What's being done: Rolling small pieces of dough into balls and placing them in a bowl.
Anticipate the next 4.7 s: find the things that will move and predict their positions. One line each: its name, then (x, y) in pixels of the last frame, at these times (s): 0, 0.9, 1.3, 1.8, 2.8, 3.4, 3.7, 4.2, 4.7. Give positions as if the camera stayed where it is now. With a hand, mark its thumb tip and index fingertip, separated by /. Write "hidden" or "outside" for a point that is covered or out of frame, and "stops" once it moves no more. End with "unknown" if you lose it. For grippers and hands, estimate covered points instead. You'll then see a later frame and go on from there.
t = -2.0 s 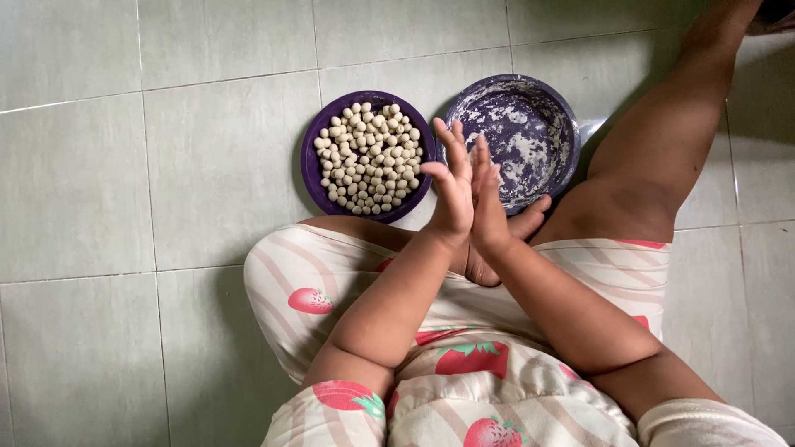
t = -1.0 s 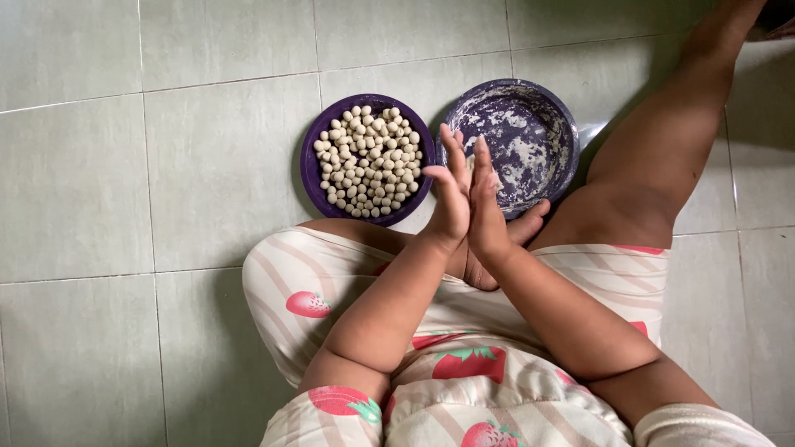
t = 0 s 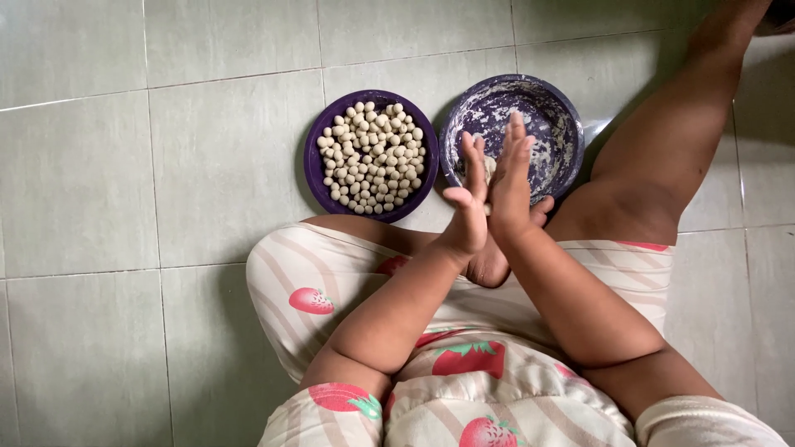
small dough ball: (487, 210) (465, 212) hidden hidden hidden (446, 198) hidden hidden hidden
left hand: (449, 185)/(471, 131) (437, 194)/(451, 147) (438, 185)/(451, 141) (450, 196)/(459, 155) (431, 183)/(446, 148) (396, 174)/(408, 152) (402, 159)/(388, 152) (480, 203)/(469, 166) (483, 208)/(476, 174)
right hand: (529, 143)/(524, 111) (490, 149)/(476, 127) (480, 158)/(465, 136) (500, 169)/(474, 143) (486, 172)/(469, 148) (437, 177)/(434, 166) (422, 172)/(423, 165) (481, 169)/(488, 156) (498, 163)/(496, 155)

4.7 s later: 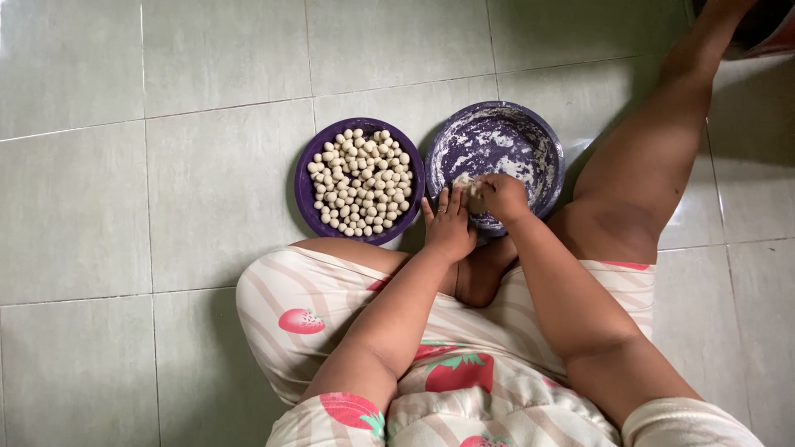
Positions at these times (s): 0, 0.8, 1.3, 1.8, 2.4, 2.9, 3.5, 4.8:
left hand: (471, 229)/(464, 196) (473, 230)/(465, 201) (464, 199)/(457, 180) (395, 166)/(437, 148) (409, 187)/(437, 140) (417, 184)/(424, 143) (426, 204)/(423, 155) (408, 211)/(423, 153)
right hand: (485, 185)/(483, 178) (478, 187)/(478, 178) (485, 180)/(484, 177) (445, 189)/(440, 181) (480, 179)/(461, 146) (468, 221)/(458, 169) (480, 179)/(454, 149) (475, 196)/(455, 162)

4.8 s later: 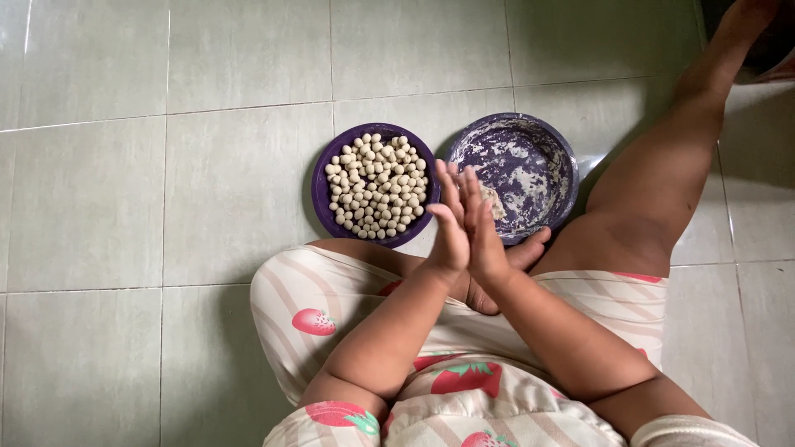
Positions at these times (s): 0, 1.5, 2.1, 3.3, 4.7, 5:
small dough piece: hidden hidden hidden hidden (511, 196) (465, 218)
left hand: (433, 210)/(447, 155) (438, 206)/(445, 168) (440, 195)/(418, 179) (491, 242)/(487, 210) (484, 216)/(478, 187) (431, 174)/(478, 156)
right hand: (497, 200)/(476, 166) (501, 195)/(460, 191) (474, 177)/(457, 180) (502, 207)/(507, 199) (507, 197)/(504, 198) (465, 220)/(472, 216)

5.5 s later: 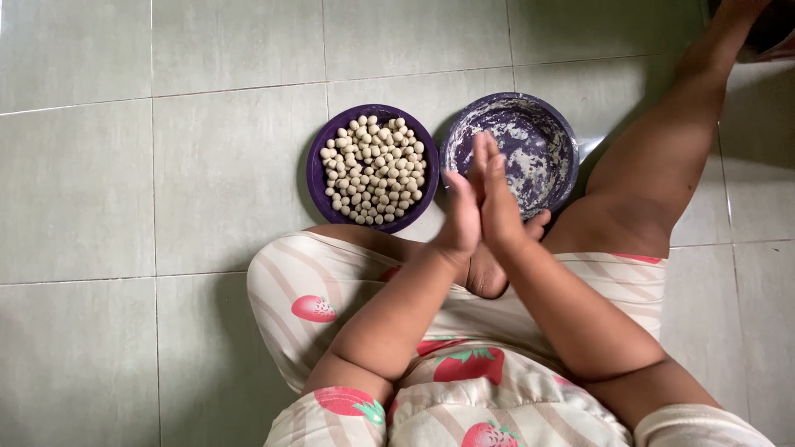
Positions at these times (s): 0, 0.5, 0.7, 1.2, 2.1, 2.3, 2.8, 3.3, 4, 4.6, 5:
left hand: (416, 166)/(475, 137) (432, 177)/(471, 141) (435, 162)/(463, 125) (462, 176)/(464, 135) (476, 177)/(456, 138) (474, 176)/(456, 140) (458, 159)/(457, 125) (414, 172)/(433, 124) (452, 169)/(455, 130) (454, 179)/(450, 144) (460, 165)/(449, 137)
right hand: (499, 151)/(488, 128) (503, 170)/(483, 129) (500, 173)/(476, 131) (514, 158)/(491, 119) (511, 151)/(485, 117) (503, 155)/(482, 126) (488, 166)/(471, 136) (494, 161)/(465, 135) (506, 144)/(488, 114) (511, 142)/(500, 114) (508, 141)/(490, 109)

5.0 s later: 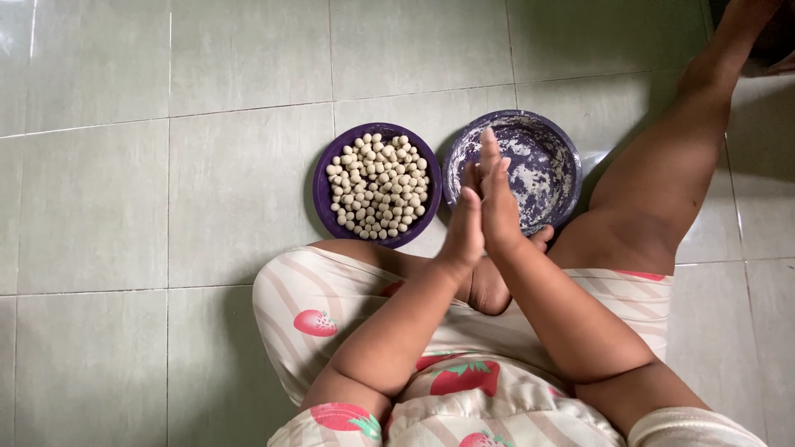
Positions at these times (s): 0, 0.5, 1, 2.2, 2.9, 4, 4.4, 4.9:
large pale dough lump: hidden hidden hidden (480, 201) (497, 191) (495, 201) (489, 204) (489, 204)
left hand: (459, 183)/(450, 155) (464, 187)/(442, 166) (435, 189)/(419, 174) (446, 182)/(427, 174) (490, 234)/(488, 206) (496, 235)/(485, 207) (532, 240)/(529, 237) (460, 144)/(479, 148)
right hand: (505, 160)/(489, 128) (508, 158)/(489, 131) (496, 162)/(485, 132) (485, 207)/(491, 193) (494, 198)/(497, 184) (520, 198)/(519, 192) (523, 192)/(525, 192) (473, 191)/(471, 183)

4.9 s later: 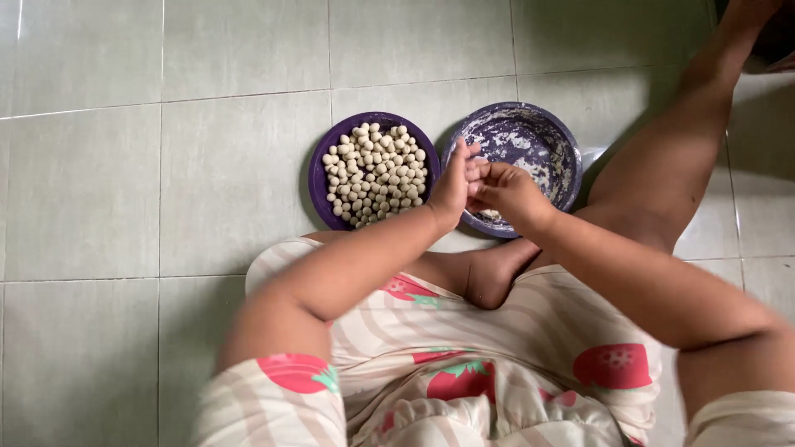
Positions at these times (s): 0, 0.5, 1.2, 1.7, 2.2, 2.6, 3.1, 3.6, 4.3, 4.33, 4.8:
left hand: (455, 137)/(475, 142) (419, 140)/(459, 133) (476, 159)/(480, 125) (440, 181)/(473, 140) (446, 172)/(454, 125) (455, 167)/(457, 124) (426, 172)/(436, 131) (438, 179)/(445, 138) (459, 202)/(475, 155) (451, 197)/(471, 149) (452, 201)/(462, 155)
right hand: (468, 186)/(466, 178) (451, 179)/(450, 176) (483, 148)/(474, 128) (490, 167)/(479, 138) (491, 180)/(474, 146) (507, 161)/(485, 122) (480, 181)/(463, 147) (491, 182)/(476, 146) (514, 162)/(496, 131) (504, 173)/(487, 141) (502, 172)/(485, 142)

